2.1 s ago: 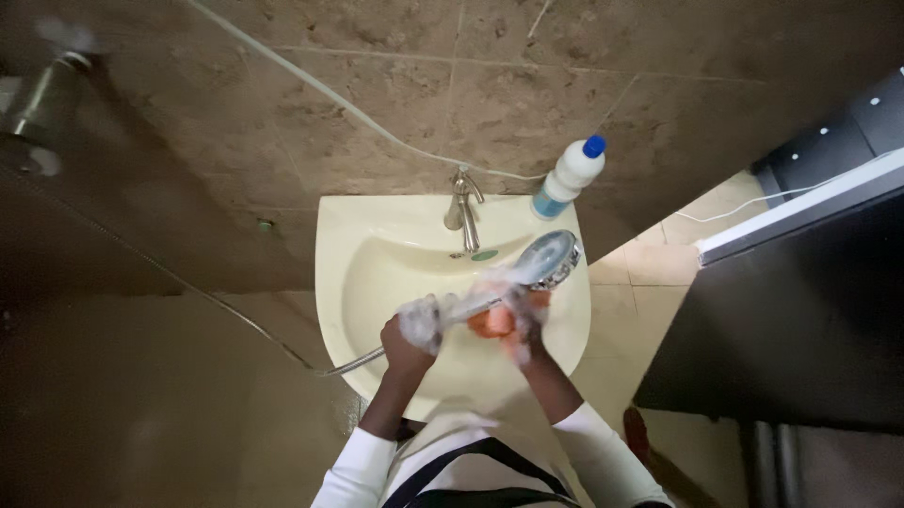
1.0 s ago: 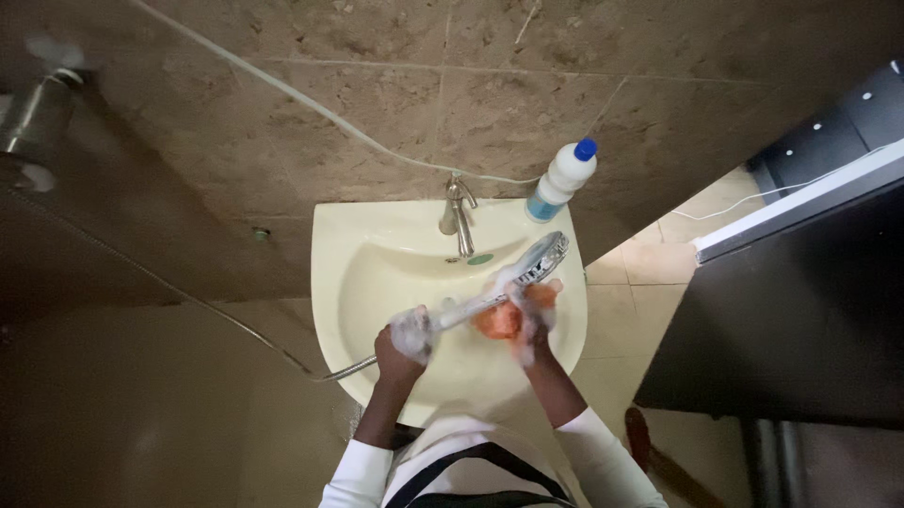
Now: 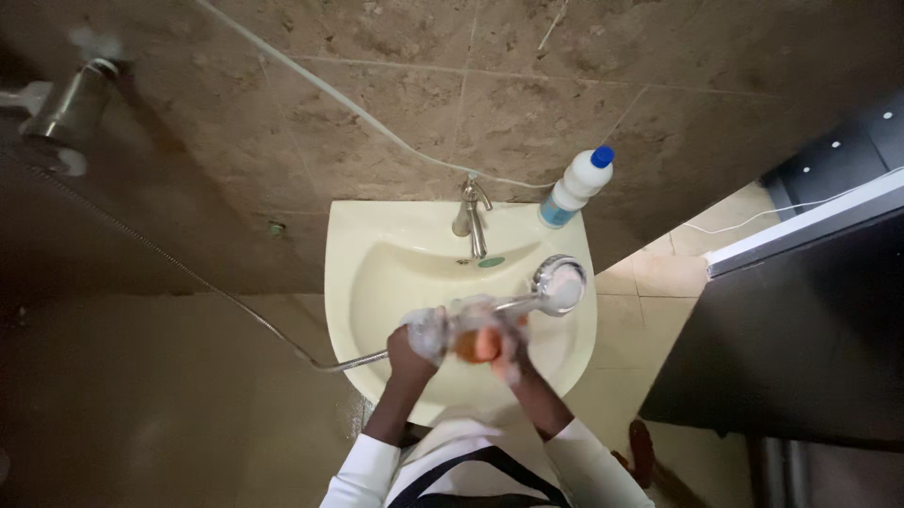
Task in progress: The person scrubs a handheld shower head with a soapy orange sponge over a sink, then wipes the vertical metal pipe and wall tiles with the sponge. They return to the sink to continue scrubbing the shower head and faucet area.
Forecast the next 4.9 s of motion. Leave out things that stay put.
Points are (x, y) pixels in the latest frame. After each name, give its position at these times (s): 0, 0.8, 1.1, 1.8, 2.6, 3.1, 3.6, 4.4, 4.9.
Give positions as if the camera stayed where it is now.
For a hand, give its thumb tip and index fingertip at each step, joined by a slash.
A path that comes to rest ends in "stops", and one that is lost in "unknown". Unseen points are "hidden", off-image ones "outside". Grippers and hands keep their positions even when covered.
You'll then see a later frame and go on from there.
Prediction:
chrome handheld shower head: (520, 305) (495, 297) (496, 300) (495, 287) (473, 264) (504, 289) (486, 284) (505, 297) (496, 311)
orange mesh sponge: (483, 343) (486, 333) (502, 334) (532, 279) (513, 314) (477, 332) (519, 316) (531, 289) (522, 289)
left hand: (441, 320)/(440, 321) (437, 327)/(440, 300) (435, 326)/(437, 305) (442, 318)/(442, 307) (438, 299)/(439, 318) (458, 327)/(455, 317) (448, 316)/(437, 325) (479, 324)/(462, 315) (475, 333)/(451, 324)
right hand: (497, 307)/(479, 305) (506, 308)/(487, 297) (548, 288)/(526, 280) (545, 290)/(551, 270) (517, 307)/(515, 296) (488, 321)/(487, 306) (551, 303)/(533, 281) (521, 292)/(539, 283) (509, 298)/(508, 284)

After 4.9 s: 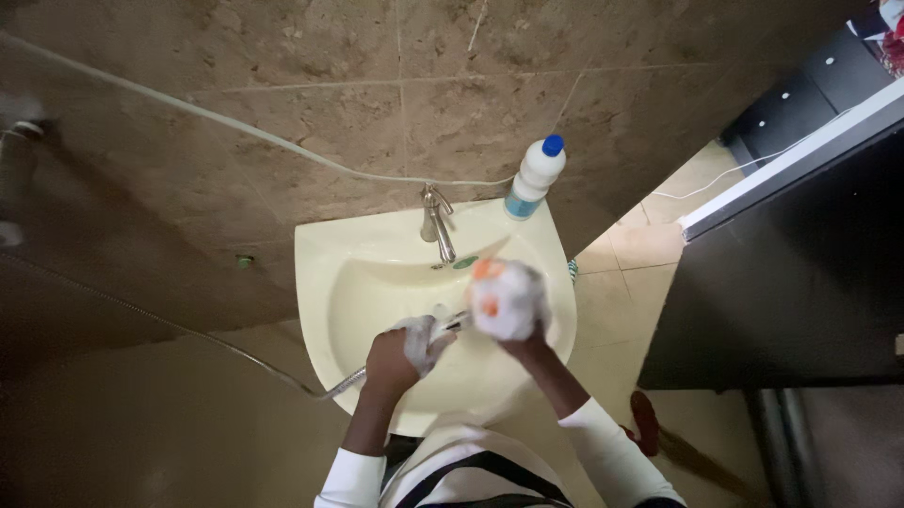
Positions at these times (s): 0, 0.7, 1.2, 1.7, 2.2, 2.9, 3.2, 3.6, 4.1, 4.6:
chrome handheld shower head: (470, 313) (470, 297) (509, 287) (499, 285) (510, 290) (467, 291) (476, 292) (480, 287) (471, 295) (465, 284)
orange mesh sponge: (490, 288) (512, 311) (504, 309) (461, 348) (494, 315) (464, 350) (465, 353) (473, 355) (476, 369) (475, 364)
left hand: (453, 338)/(429, 332) (444, 328)/(429, 321) (424, 336)/(424, 329) (439, 355)/(437, 340) (385, 349)/(385, 343) (433, 352)/(427, 345) (419, 342)/(413, 340) (413, 293)/(407, 287) (455, 206)/(453, 200) (465, 181)/(456, 174)
right hand: (480, 299)/(476, 285) (526, 284)/(505, 266) (521, 288)/(500, 277) (487, 331)/(454, 304) (522, 290)/(502, 275) (505, 332)/(463, 308) (502, 332)/(466, 313) (488, 331)/(469, 335) (476, 359)/(455, 348) (489, 372)/(475, 364)

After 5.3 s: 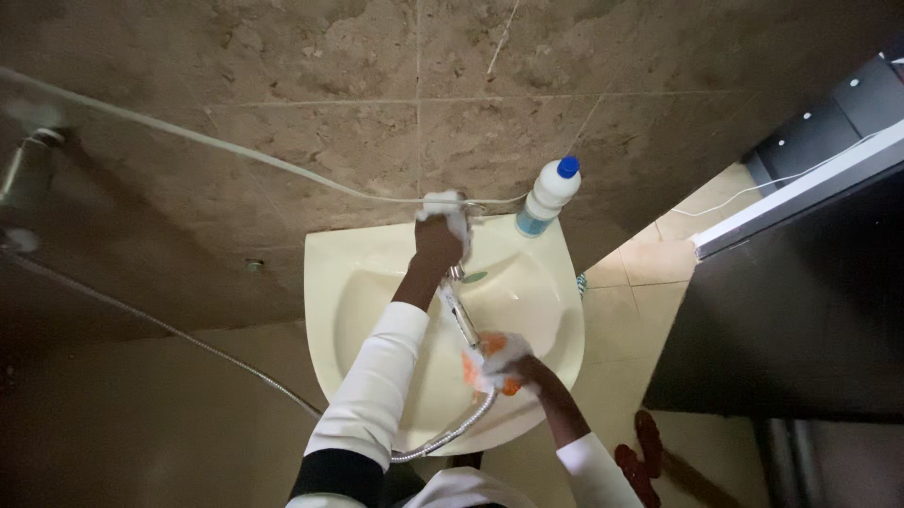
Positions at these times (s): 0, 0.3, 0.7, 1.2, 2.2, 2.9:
chrome handheld shower head: (456, 308) (454, 295) (474, 290) (470, 291) (471, 314) (464, 321)
orange mesh sponge: (489, 363) (504, 341) (526, 352) (484, 368) (486, 369) (497, 317)
left hand: (465, 216)/(460, 205) (466, 217)/(461, 201) (454, 218)/(457, 218) (473, 314)/(473, 299) (455, 338)/(441, 330) (453, 358)/(448, 333)
right hand: (486, 373)/(471, 355) (497, 358)/(486, 342) (517, 364)/(504, 346) (492, 373)/(475, 365) (503, 353)/(476, 346) (475, 317)/(499, 308)

